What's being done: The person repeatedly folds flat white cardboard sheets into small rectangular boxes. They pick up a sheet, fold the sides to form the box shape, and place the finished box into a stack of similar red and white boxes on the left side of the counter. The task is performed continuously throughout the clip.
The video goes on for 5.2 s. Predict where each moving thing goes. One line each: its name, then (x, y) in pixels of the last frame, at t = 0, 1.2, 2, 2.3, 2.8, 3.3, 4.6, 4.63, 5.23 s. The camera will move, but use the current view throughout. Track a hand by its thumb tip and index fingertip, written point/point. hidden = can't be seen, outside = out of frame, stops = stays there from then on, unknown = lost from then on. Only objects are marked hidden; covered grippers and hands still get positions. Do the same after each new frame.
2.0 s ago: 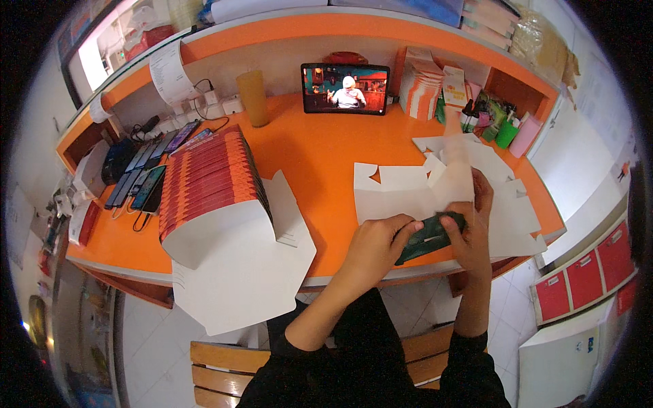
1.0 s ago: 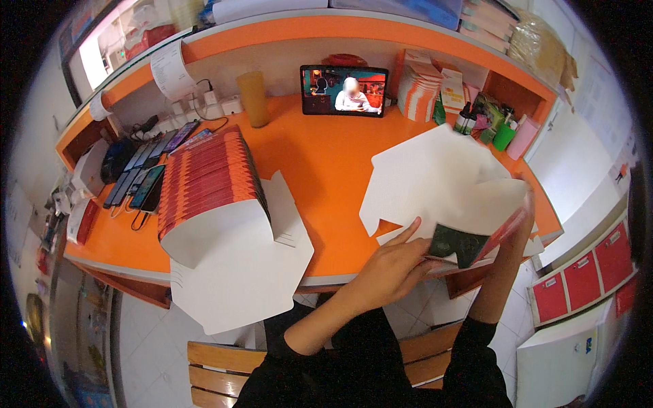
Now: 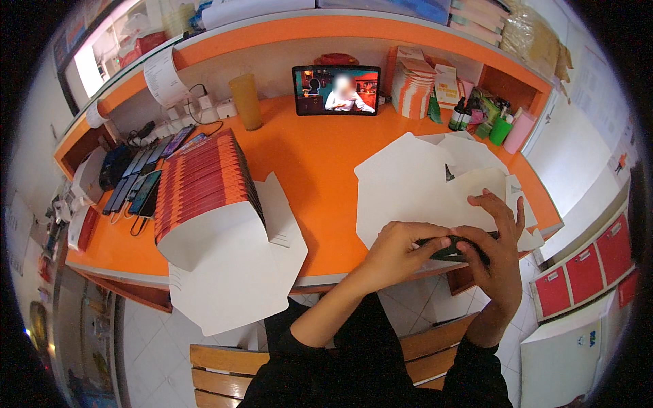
red, green and white cardboard box: (439, 199) (400, 220) (428, 214) (266, 295) (233, 270) (239, 259) (250, 260) stops
left hand: (446, 244)/(450, 237) (425, 230)/(425, 221) (191, 316)/(186, 311) (189, 301)/(161, 276) (196, 277)/(156, 238) (172, 252)/(172, 208) (182, 217)/(194, 196) (182, 216)/(194, 196) (209, 275)/(158, 219)
right hand: (462, 245)/(464, 230) (432, 270)/(448, 249) (468, 264)/(521, 199) (313, 307)/(300, 220) (274, 261)/(269, 191) (290, 235)/(275, 175) (279, 232)/(285, 214) (280, 231)/(286, 213) (284, 237)/(283, 197)

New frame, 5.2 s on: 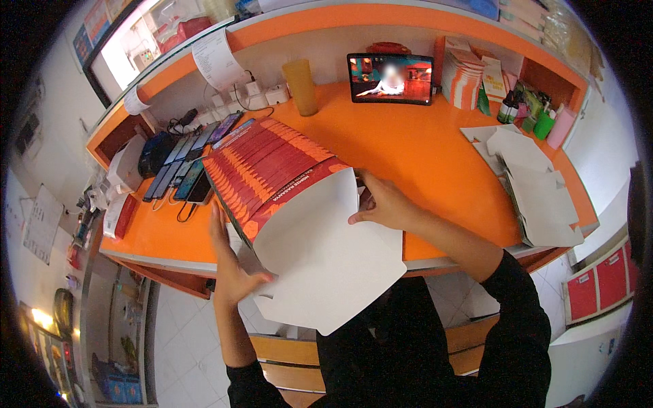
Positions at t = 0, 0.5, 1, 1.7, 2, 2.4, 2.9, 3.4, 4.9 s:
red, green and white cardboard box: (538, 187) (538, 187) (538, 187) (538, 187) (538, 187) (543, 188) (561, 167) (490, 182) (550, 166)
left hand: (276, 262)/(218, 203) (279, 267)/(218, 220) (260, 247)/(239, 211) (269, 264)/(223, 231) (389, 357)/(392, 329) (464, 291)/(472, 265) (518, 215)/(506, 173) (471, 171)/(480, 164) (528, 216)/(528, 200)
right hand: (351, 223)/(349, 183) (345, 218)/(342, 175) (343, 176)/(327, 154) (488, 161)/(490, 158) (569, 227)/(582, 233) (588, 221)/(590, 224) (606, 187)/(608, 187) (498, 281)/(494, 236) (585, 190)/(581, 152)

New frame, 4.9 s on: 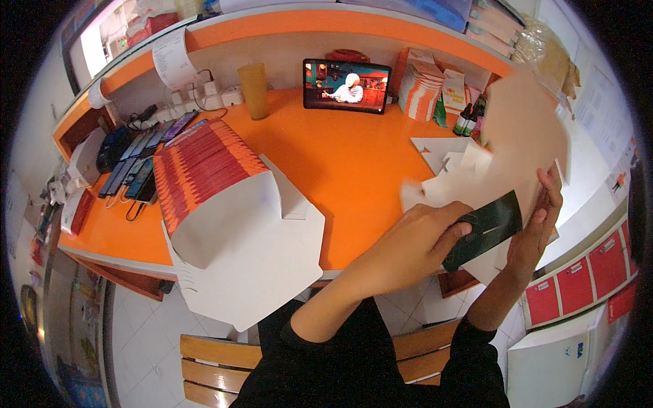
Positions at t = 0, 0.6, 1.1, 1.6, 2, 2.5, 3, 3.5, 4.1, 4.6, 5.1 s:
red, green and white cardboard box: (495, 178) (468, 205) (461, 208) (506, 203) (479, 202) (456, 213) (445, 214) (448, 221) (442, 233) (434, 221) (436, 218)
left hand: (468, 229)/(470, 213) (445, 213)/(449, 209) (447, 232)/(451, 226) (458, 235)/(420, 166) (433, 263)/(449, 248) (455, 264)/(453, 256) (451, 249)/(455, 242) (461, 231)/(463, 224) (449, 194)/(453, 170) (477, 229)/(475, 234) (489, 301)/(511, 266)
right hand: (537, 205)/(537, 165) (500, 204)/(507, 183) (474, 218)/(477, 204) (546, 223)/(543, 220) (564, 210)/(561, 192) (527, 254)/(518, 242) (468, 243)/(479, 234) (451, 276)/(472, 245) (446, 304)/(466, 285) (474, 267)/(492, 252) (485, 258)/(551, 218)

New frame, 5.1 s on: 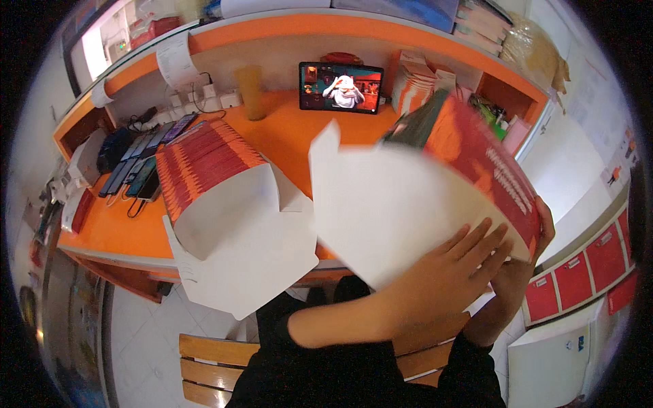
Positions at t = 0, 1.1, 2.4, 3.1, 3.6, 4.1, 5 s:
red, green and white cardboard box: (423, 199) (249, 251) (259, 244) (264, 243) (262, 235) (254, 237) (254, 232)
left hand: (483, 283)/(501, 246) (192, 244)/(184, 202) (194, 230)/(187, 204) (226, 265)/(188, 203) (217, 268)/(190, 207) (203, 240)/(188, 211) (328, 371)/(326, 331)
right hand: (476, 243)/(539, 200) (286, 215)/(285, 172) (281, 200)/(285, 176) (294, 218)/(292, 199) (285, 212)/(286, 174) (280, 170)/(266, 154) (484, 257)/(511, 249)

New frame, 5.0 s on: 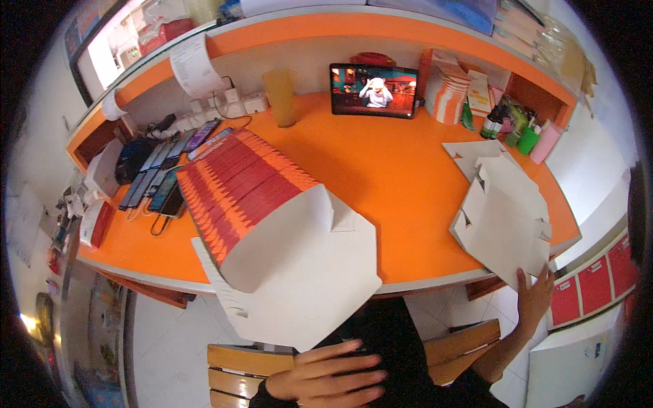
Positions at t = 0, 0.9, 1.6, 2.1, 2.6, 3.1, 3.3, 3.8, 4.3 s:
red, green and white cardboard box: (503, 217) (517, 220) (493, 175) (496, 159) (477, 156) (459, 215) (456, 216) (519, 206) (490, 226)
left hand: (377, 399)/(381, 366) (477, 282)/(481, 262) (504, 192)/(509, 191) (525, 238)/(534, 227) (508, 241)/(512, 218) (463, 248)/(462, 247) (460, 248)/(455, 236) (476, 269)/(453, 198) (490, 284)/(495, 273)
right hand: (520, 271)/(545, 262) (561, 272)/(567, 272) (508, 268)/(510, 251) (524, 289)/(548, 224) (545, 251)/(536, 201) (481, 231)/(485, 223) (470, 235)/(471, 228) (569, 219)/(559, 203) (527, 265)/(529, 248)

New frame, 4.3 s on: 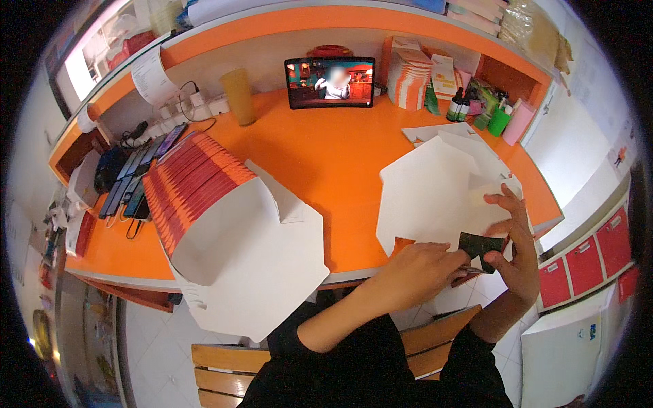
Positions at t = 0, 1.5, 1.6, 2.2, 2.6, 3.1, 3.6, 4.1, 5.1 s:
red, green and white cardboard box: (449, 209) (428, 197) (423, 202) (424, 215) (417, 215) (424, 231) (287, 265) (255, 270) (261, 268)
left hand: (452, 270)/(458, 259) (437, 212)/(438, 197) (433, 210)/(436, 193) (441, 221)/(446, 231) (459, 245)/(459, 243) (468, 318)/(488, 275) (148, 224)/(152, 203) (162, 227)/(194, 203) (164, 232)/(195, 208)
right hand: (491, 249)/(495, 230) (428, 276)/(440, 247) (428, 276)/(440, 248) (443, 264)/(467, 245) (450, 257)/(471, 243) (475, 244)/(518, 190) (335, 217)/(321, 175) (292, 224)/(281, 177) (276, 207)/(284, 187)

